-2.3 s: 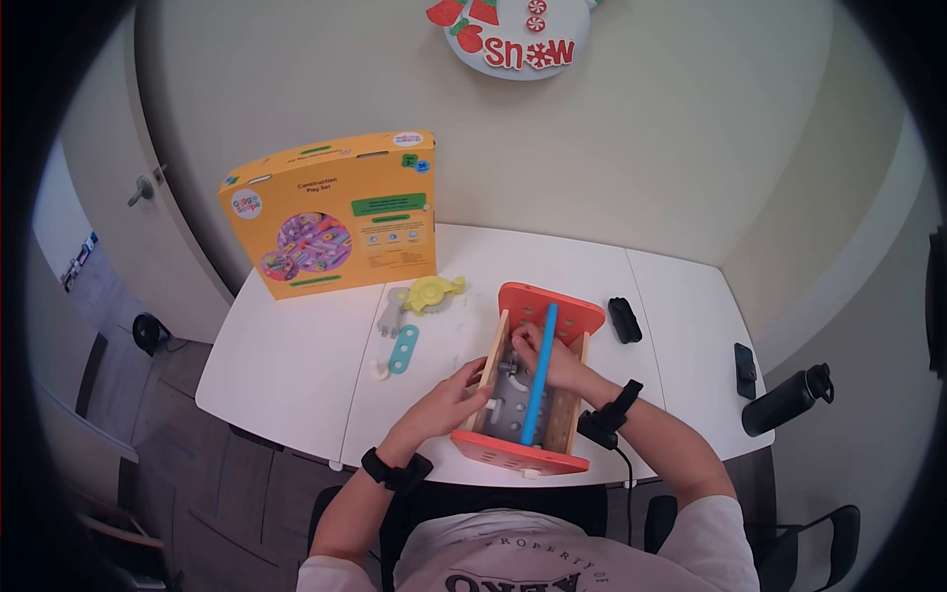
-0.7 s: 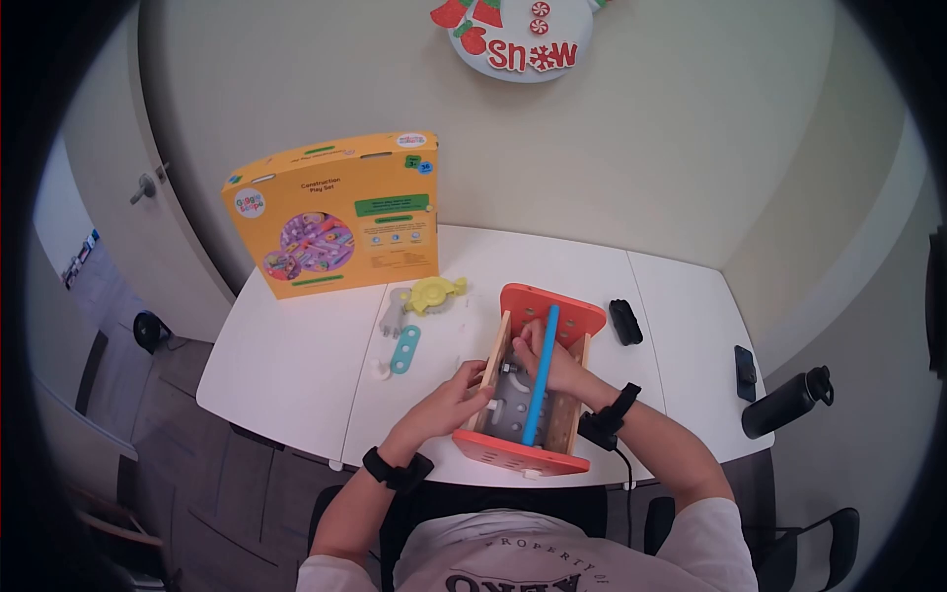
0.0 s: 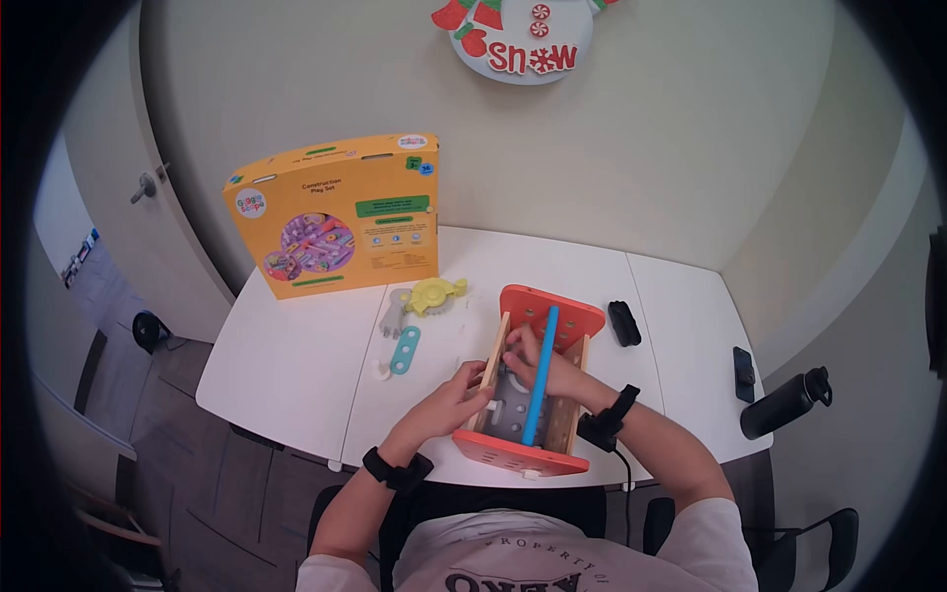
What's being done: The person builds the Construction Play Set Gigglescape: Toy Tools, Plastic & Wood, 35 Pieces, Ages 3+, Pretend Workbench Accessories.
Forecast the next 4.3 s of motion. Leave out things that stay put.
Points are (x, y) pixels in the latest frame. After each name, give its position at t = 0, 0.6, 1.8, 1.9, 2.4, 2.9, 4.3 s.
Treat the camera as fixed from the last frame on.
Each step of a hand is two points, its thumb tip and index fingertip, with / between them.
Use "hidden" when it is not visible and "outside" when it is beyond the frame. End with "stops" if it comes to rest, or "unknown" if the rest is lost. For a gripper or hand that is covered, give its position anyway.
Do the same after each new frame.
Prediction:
wooden toy toolbox workbench with red ends: (533, 389) (533, 389) (532, 386) (532, 386) (537, 389) (530, 365) (532, 381)
left hand: (492, 391)/(485, 365) (490, 390)/(481, 365) (468, 404)/(437, 449) (470, 405)/(439, 449) (469, 402)/(438, 450) (443, 357)/(439, 403) (448, 358)/(447, 370)
right hand: (503, 358)/(512, 345) (512, 395)/(508, 351) (535, 322)/(544, 318) (537, 325)/(544, 320) (549, 323)/(539, 313) (597, 319)/(587, 286) (629, 348)/(607, 362)

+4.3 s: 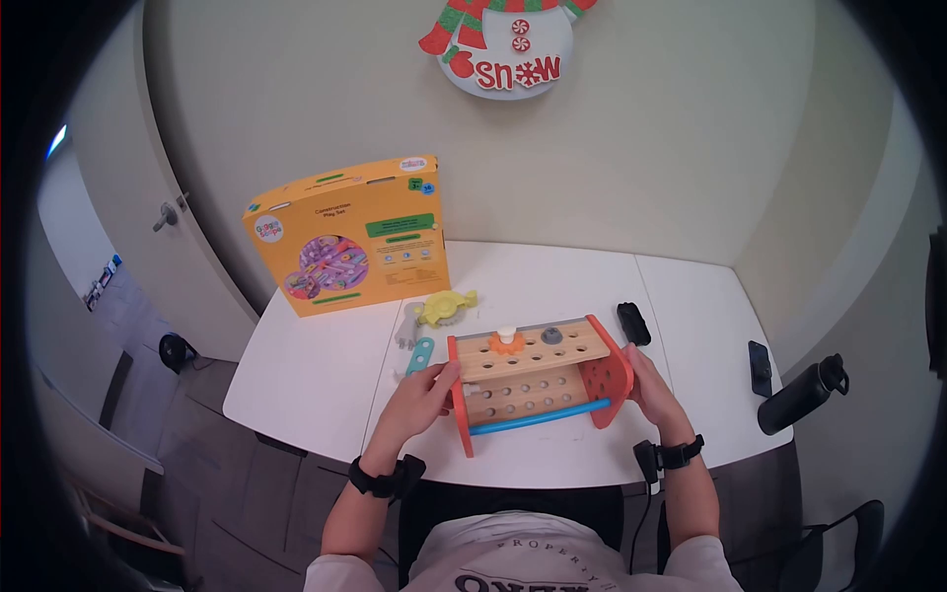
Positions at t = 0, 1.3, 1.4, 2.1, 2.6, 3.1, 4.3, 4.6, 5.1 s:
wooden toy toolbox workbench with red ends: (536, 382) (541, 353) (543, 352) (544, 354) (547, 356) (547, 359) stops
yellow-green and gray toy saw: (440, 308) (440, 308) (440, 308) (440, 308) (440, 308) (442, 310) (486, 323) (491, 326) (504, 324)
left hand: (453, 363)/(456, 375) (478, 413)/(454, 329) (479, 412)/(456, 331) (473, 420)/(459, 340) (411, 332)/(394, 316) (415, 334)/(405, 317) (470, 332)/(470, 282) (476, 338)/(475, 285) (482, 338)/(479, 291)
right hand: (630, 346)/(611, 362) (607, 400)/(611, 375) (607, 397)/(610, 371) (608, 386)/(612, 366) (615, 377)/(616, 360) stops

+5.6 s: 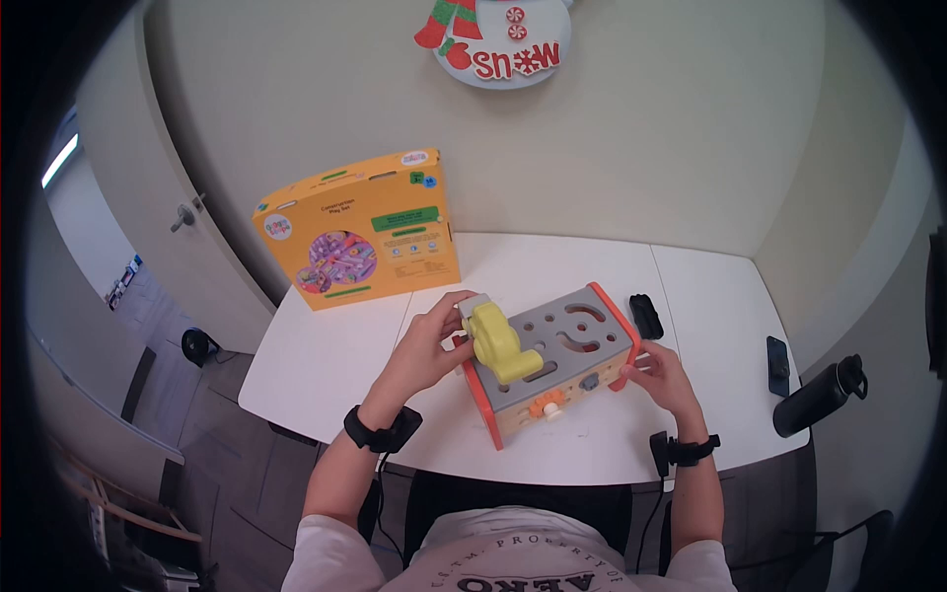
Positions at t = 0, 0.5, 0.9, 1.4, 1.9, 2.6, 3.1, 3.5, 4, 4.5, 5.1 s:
white toy bolt: hidden hidden hidden (451, 418) (554, 418) (634, 334) (630, 343) stops
left hand: (478, 340)/(476, 295) (471, 354)/(468, 323) (406, 379)/(406, 363) (431, 421)/(438, 414) (530, 434)/(537, 424) (501, 408)/(471, 334) (497, 408)/(482, 335) (502, 413)/(486, 345) unknown
right hand: (624, 368)/(622, 350) (622, 369)/(623, 352) (623, 370)/(623, 350) (637, 366)/(642, 339) (566, 433)/(558, 403) (642, 337)/(638, 318) (638, 345)/(632, 332) (639, 349)/(633, 333) (625, 349)/(632, 337) (634, 347)/(632, 333) (633, 346)/(631, 335)

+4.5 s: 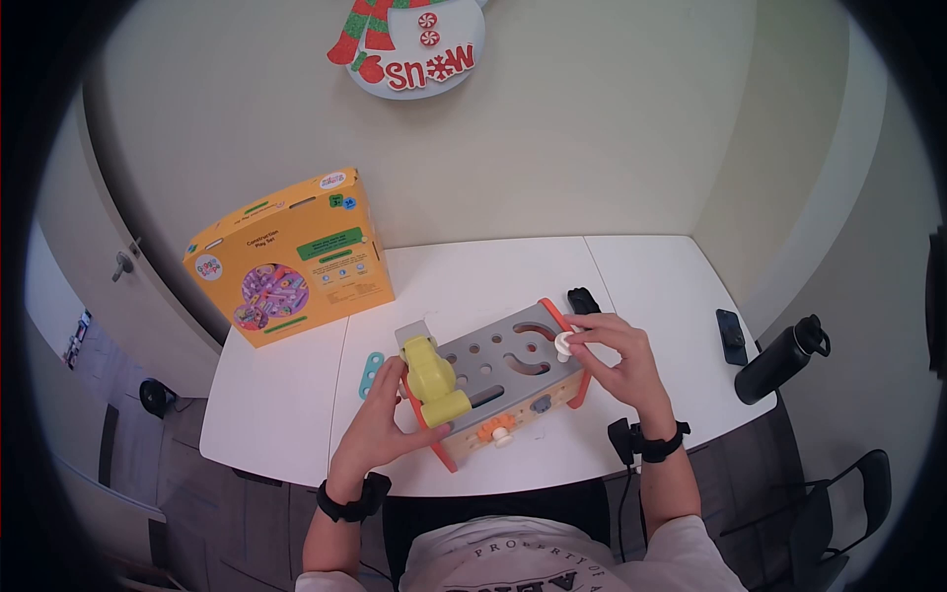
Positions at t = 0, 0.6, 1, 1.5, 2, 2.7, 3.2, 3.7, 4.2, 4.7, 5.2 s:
right hand: (573, 347)/(570, 334) (573, 346)/(569, 335) (574, 349)/(567, 337) (561, 348)/(563, 332) (566, 346)/(574, 336) (559, 347)/(563, 332) (575, 343)/(568, 332) (552, 348)/(568, 336) (568, 358)/(564, 332) stops

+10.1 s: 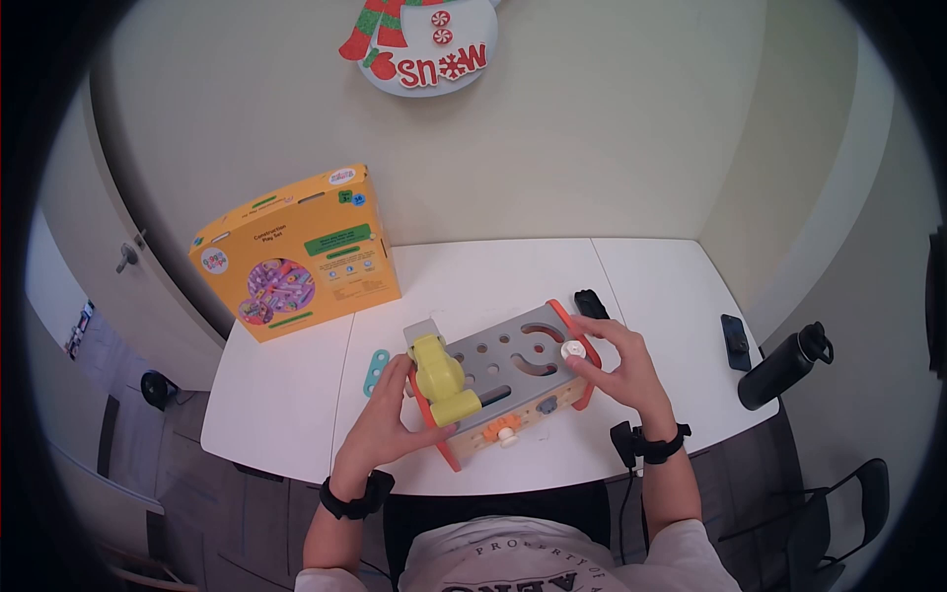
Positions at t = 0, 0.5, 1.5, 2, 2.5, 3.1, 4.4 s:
white toy bolt: (573, 351) (573, 351) (573, 351) (571, 351) (571, 353) (572, 353) (565, 328)
left hand: (454, 431)/(427, 361) (453, 430)/(426, 362) (453, 431)/(425, 360) (453, 431)/(426, 360) (453, 432)/(424, 359) (453, 432)/(425, 360) (461, 453)/(410, 358)
right hand: (567, 364)/(572, 322) (563, 364)/(568, 327) (560, 365)/(567, 327) (559, 362)/(569, 329) (563, 365)/(571, 328) (561, 368)/(568, 327) (585, 343)/(578, 322)

